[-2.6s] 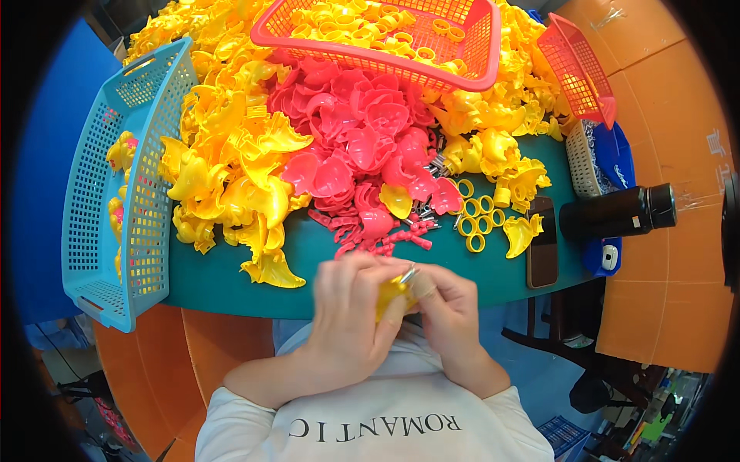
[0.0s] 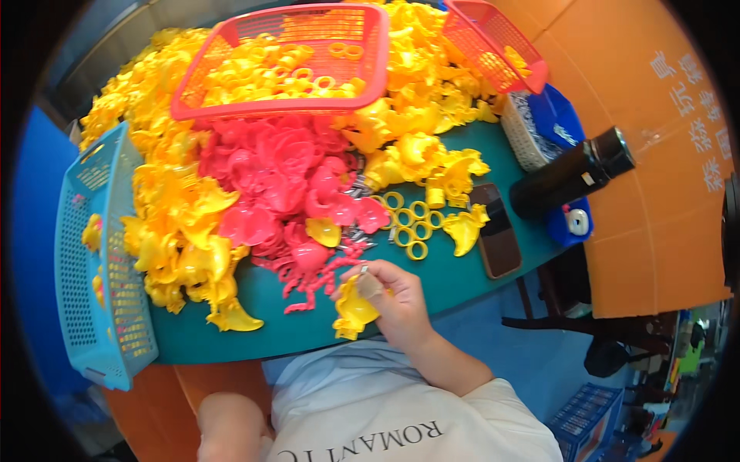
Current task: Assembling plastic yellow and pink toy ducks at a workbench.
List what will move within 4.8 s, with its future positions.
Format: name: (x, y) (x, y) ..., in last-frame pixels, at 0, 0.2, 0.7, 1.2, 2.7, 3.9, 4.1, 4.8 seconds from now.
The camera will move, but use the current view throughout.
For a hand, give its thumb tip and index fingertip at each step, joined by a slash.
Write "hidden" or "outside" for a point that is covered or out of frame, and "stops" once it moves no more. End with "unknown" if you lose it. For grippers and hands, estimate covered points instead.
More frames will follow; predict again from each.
yellow duck half-shell with metal pin: (355, 307) (368, 306) (329, 341) (337, 324) (254, 351) (315, 271) (328, 271) (331, 272)
yellow plastic ring: (417, 249) (417, 249) (412, 258) (407, 265) (413, 255) stops
pink duck belly piece: (310, 256) (310, 256) (310, 256) (310, 256) (312, 256) (379, 263) (336, 292) (324, 297)
left hand: outside (290, 433)/(281, 436) (308, 325)/(329, 309) (309, 306)/(334, 299) (240, 362)/(245, 330) (299, 280)/(305, 242) (290, 271)/(321, 241) (301, 278)/(331, 249)
right hand: (361, 281)/(348, 278) (378, 276)/(363, 276) (414, 258)/(405, 253) (407, 288)/(412, 277) (323, 265)/(323, 238) (403, 277)/(399, 248) (356, 300)/(356, 266) (340, 314)/(334, 282)

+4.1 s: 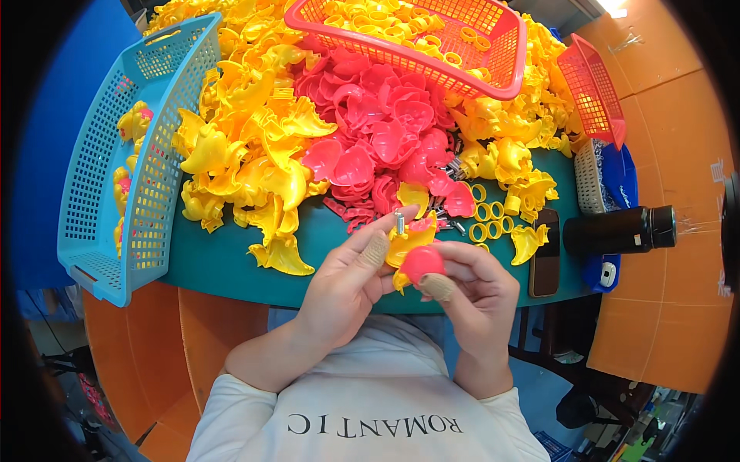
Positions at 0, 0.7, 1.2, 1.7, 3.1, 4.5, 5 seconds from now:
yellow duck half-shell with metal pin: (409, 240) (411, 242) (417, 246) (399, 286) (443, 286) (440, 304) (437, 321)
pink duck belly piece: (422, 264) (409, 267) (399, 273) (368, 289) (419, 288) (449, 305) (447, 324)
yellow duck half-shell: (527, 241) (527, 241) (527, 241) (528, 235) (499, 256) (470, 303) (469, 320)
left hand: (373, 229)/(406, 207) (383, 239)/(413, 219) (400, 261)/(407, 225) (359, 275)/(390, 265) (421, 278)/(433, 265) (435, 296)/(445, 262) (432, 324)/(442, 281)
right hand: (434, 278)/(440, 244) (408, 288)/(416, 254) (402, 294)/(409, 261) (520, 249)/(528, 248) (485, 281)/(512, 249) (441, 336)/(476, 285) (459, 350)/(462, 280)

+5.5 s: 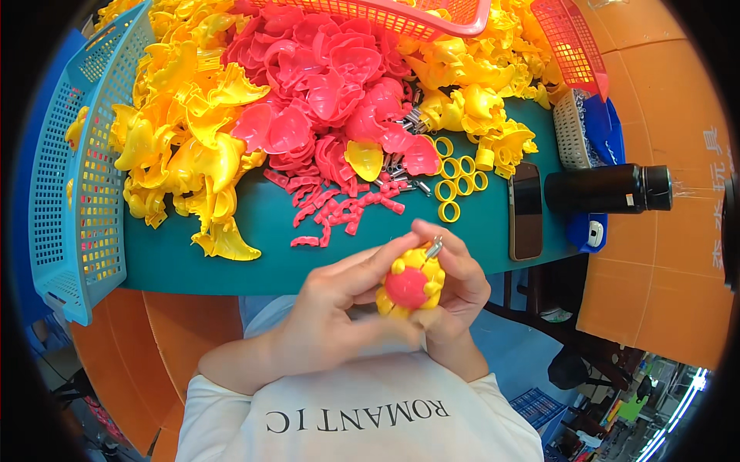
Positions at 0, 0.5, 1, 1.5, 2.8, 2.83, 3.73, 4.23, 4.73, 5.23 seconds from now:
yellow duck half-shell with metal pin: (393, 289) (393, 260) (344, 299) (353, 277) (67, 241) stops
yellow plastic ring: (449, 211) (449, 211) (459, 221) (380, 280) hidden hidden hidden hidden hidden hidden
yellow duck half-shell: (429, 284) (407, 303) (365, 297) (367, 274) hidden hidden hidden hidden hidden hidden
yellow duck half-shell: (224, 241) (224, 241) (224, 241) (224, 241) (220, 245) (223, 250) (268, 280) (331, 272) (324, 285) (348, 289)
small pink plastic strip: hidden hidden hidden hidden hidden hidden (344, 225) (352, 256) (352, 278) (365, 274)
left hand: (419, 327)/(420, 250) (382, 320)/(377, 272) (376, 296)/(376, 276) (377, 283)/(359, 265) (74, 234)/(67, 236) (85, 239)/(71, 237) (264, 286)/(276, 247) (337, 267)/(349, 244) (347, 283)/(335, 262) (345, 273)/(358, 257)
right hand: (403, 327)/(438, 240) (422, 309)/(404, 241) (443, 234)/(452, 224) (370, 299)/(386, 280) (255, 249)/(261, 236) (260, 243)/(267, 232) (346, 234)/(336, 212) (361, 262)/(363, 252) (364, 291)/(362, 276) (437, 190)/(442, 181)

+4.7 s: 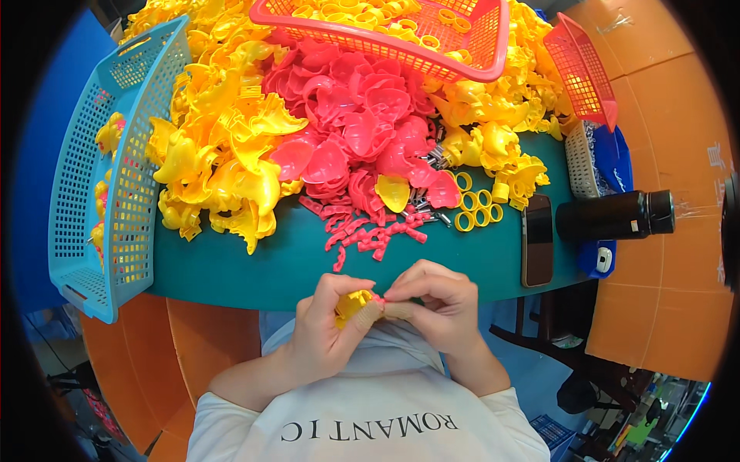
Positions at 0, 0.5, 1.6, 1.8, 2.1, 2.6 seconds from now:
yellow duck half-shell: (354, 304) (375, 308) (379, 327) (375, 331) (367, 331) (342, 291)
small pink plastic strip: (377, 299) (390, 296) (397, 324) (394, 328) (383, 327) (357, 275)
small metal pin: (444, 218) (442, 217) (395, 291) (382, 310) (365, 310) (329, 256)
left hand: (372, 304)/(362, 284) (373, 294)/(383, 280) (379, 308)/(395, 307) (374, 315)/(390, 311) (365, 316)/(380, 310) (335, 297)/(348, 259)
right hand: (387, 311)/(386, 297) (456, 222)/(461, 213) (402, 304)/(392, 301) (392, 315)/(388, 301) (382, 312)/(373, 300) (413, 210)/(413, 192)

